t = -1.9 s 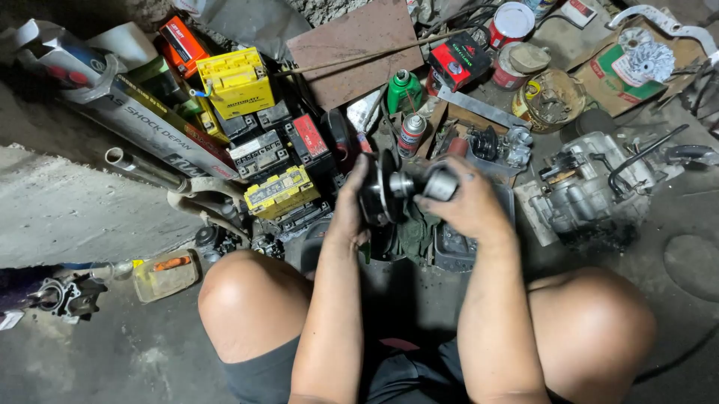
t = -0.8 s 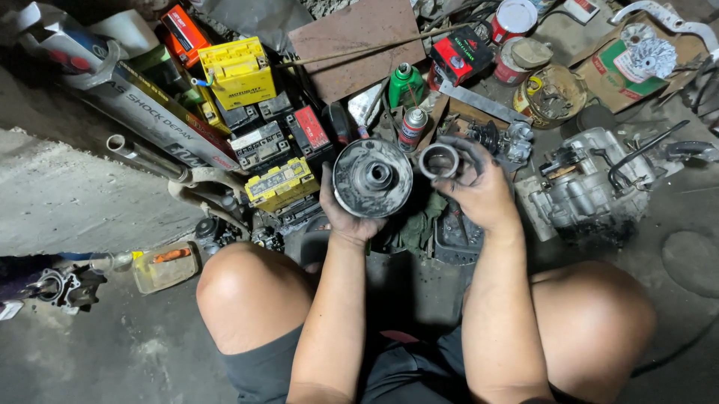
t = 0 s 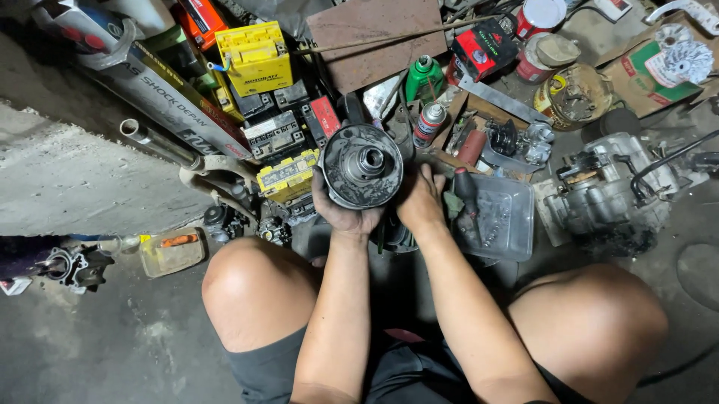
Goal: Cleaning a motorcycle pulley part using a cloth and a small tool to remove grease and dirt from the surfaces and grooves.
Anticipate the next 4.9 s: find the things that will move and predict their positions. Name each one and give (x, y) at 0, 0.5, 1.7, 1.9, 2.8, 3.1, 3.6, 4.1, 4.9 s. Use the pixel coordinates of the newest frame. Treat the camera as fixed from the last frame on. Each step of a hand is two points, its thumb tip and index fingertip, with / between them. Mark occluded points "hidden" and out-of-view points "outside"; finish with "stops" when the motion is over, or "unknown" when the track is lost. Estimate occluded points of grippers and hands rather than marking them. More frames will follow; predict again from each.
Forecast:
round metal pulley assembly: (362, 166) (369, 166) (364, 165) (360, 164) (365, 164) (376, 172) (382, 175) (386, 178) (372, 164)
left hand: (315, 165)/(345, 141) (322, 168)/(349, 145) (317, 169)/(346, 146) (313, 169)/(342, 146) (317, 166)/(344, 145) (327, 166)/(359, 150) (332, 164)/(365, 148) (337, 162)/(373, 148) (328, 160)/(359, 144)
right hand: (394, 191)/(395, 167) (386, 200)/(396, 171) (380, 201)/(385, 168) (399, 199)/(391, 175) (418, 169)/(427, 176) (427, 175)/(427, 176) (427, 175)/(435, 173) (425, 185)/(426, 182) (436, 184)/(448, 175)

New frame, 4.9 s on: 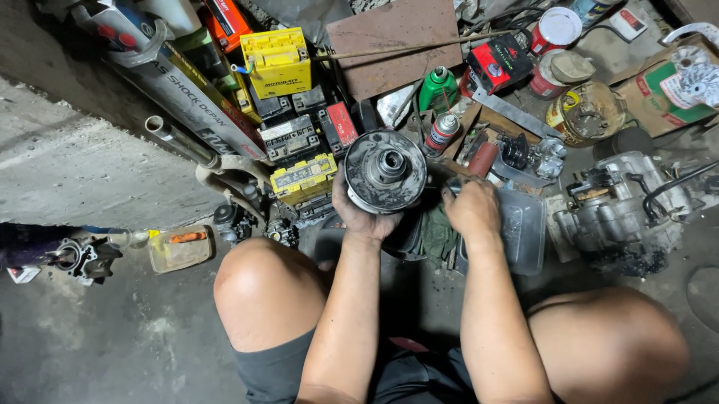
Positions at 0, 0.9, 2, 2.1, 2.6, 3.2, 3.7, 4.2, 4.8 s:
round metal pulley assembly: (385, 171) (399, 178) (381, 172) (383, 171) (388, 171) (390, 172) (393, 172) stops
green cloth rag: (438, 233) (438, 233) (438, 233) (438, 233) (438, 233) (451, 225) (504, 222) (564, 217) hidden
left hand: (342, 166)/(373, 151) (356, 162)/(385, 147) (356, 166)/(383, 152) (354, 166)/(381, 152) (348, 167)/(375, 153) (348, 167)/(376, 153) (353, 168)/(380, 154) stops
right hand: (447, 193)/(458, 185) (444, 199)/(452, 195) (460, 201)/(472, 186) (459, 213)/(472, 193) (445, 221)/(463, 190) (448, 218)/(478, 196) (535, 218)/(548, 210) (630, 223)/(639, 199) (472, 221)/(493, 221)

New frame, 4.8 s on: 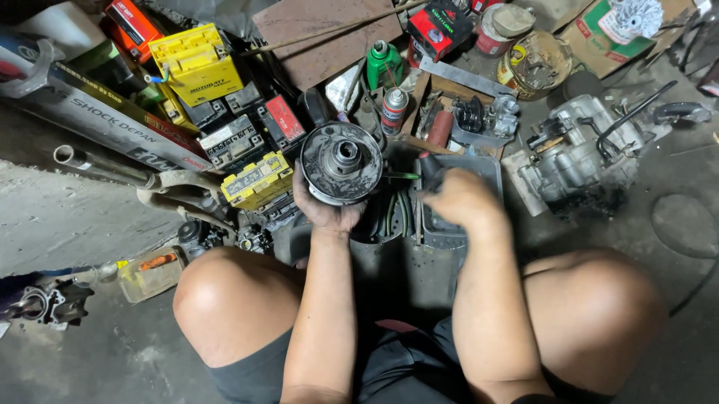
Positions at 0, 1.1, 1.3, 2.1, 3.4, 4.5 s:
right hand: (423, 196)/(446, 192) (406, 199)/(407, 200) (406, 203)/(409, 200) (416, 181)/(435, 182) (452, 202)/(470, 191) (476, 189)/(477, 158)

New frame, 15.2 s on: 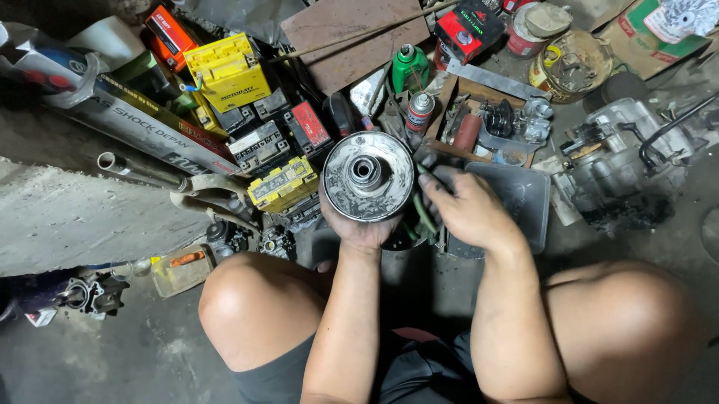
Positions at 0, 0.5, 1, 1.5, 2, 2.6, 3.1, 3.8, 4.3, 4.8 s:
round metal pulley assembly: hidden hidden (395, 201) (407, 194) (406, 169) (391, 174) (390, 176) (374, 174) stops
green-handled long-nose pliers: (425, 200) (451, 132) (453, 136) (458, 136) (467, 134) (453, 142) (450, 141) (437, 174) (422, 207) (417, 205)
right hand: (432, 171)/(427, 191) (437, 168)/(450, 170) (422, 178)/(447, 175) (429, 175)/(446, 169) (442, 159)/(455, 163) (426, 169)/(444, 173) (428, 162)/(442, 171) (453, 188)/(443, 211) (455, 212)/(457, 240) (446, 209)/(451, 241)

